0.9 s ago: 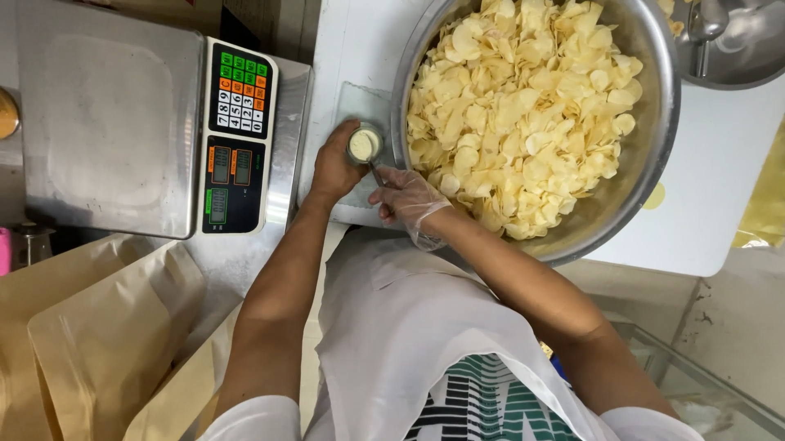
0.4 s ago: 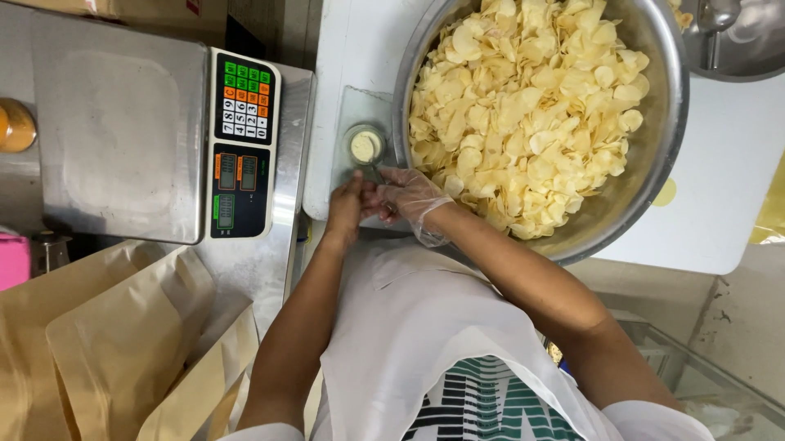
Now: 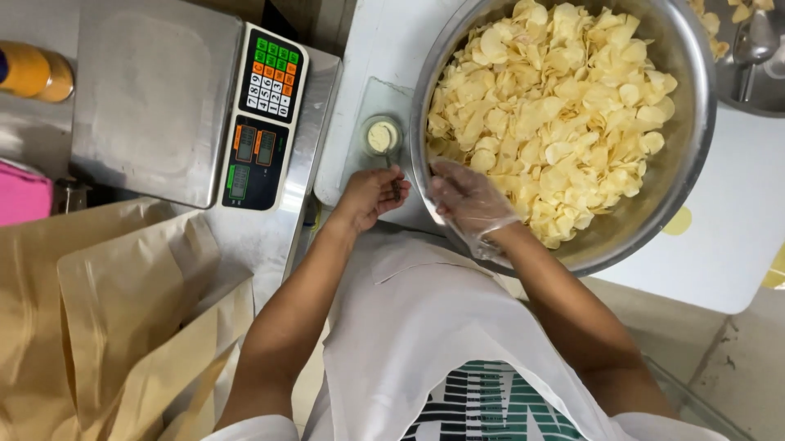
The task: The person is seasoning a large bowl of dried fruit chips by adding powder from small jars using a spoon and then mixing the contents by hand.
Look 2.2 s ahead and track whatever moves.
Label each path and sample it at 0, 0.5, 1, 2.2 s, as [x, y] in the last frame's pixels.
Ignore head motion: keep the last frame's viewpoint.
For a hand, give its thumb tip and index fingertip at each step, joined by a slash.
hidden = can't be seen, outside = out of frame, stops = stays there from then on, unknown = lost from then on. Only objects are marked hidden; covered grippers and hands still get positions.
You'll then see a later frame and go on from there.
left hand: [398, 167]/[402, 178] [391, 178]/[393, 185] [372, 177]/[371, 180] [377, 178]/[376, 175]
right hand: [439, 184]/[434, 171] [478, 190]/[478, 175] [488, 193]/[487, 177] [483, 192]/[484, 176]

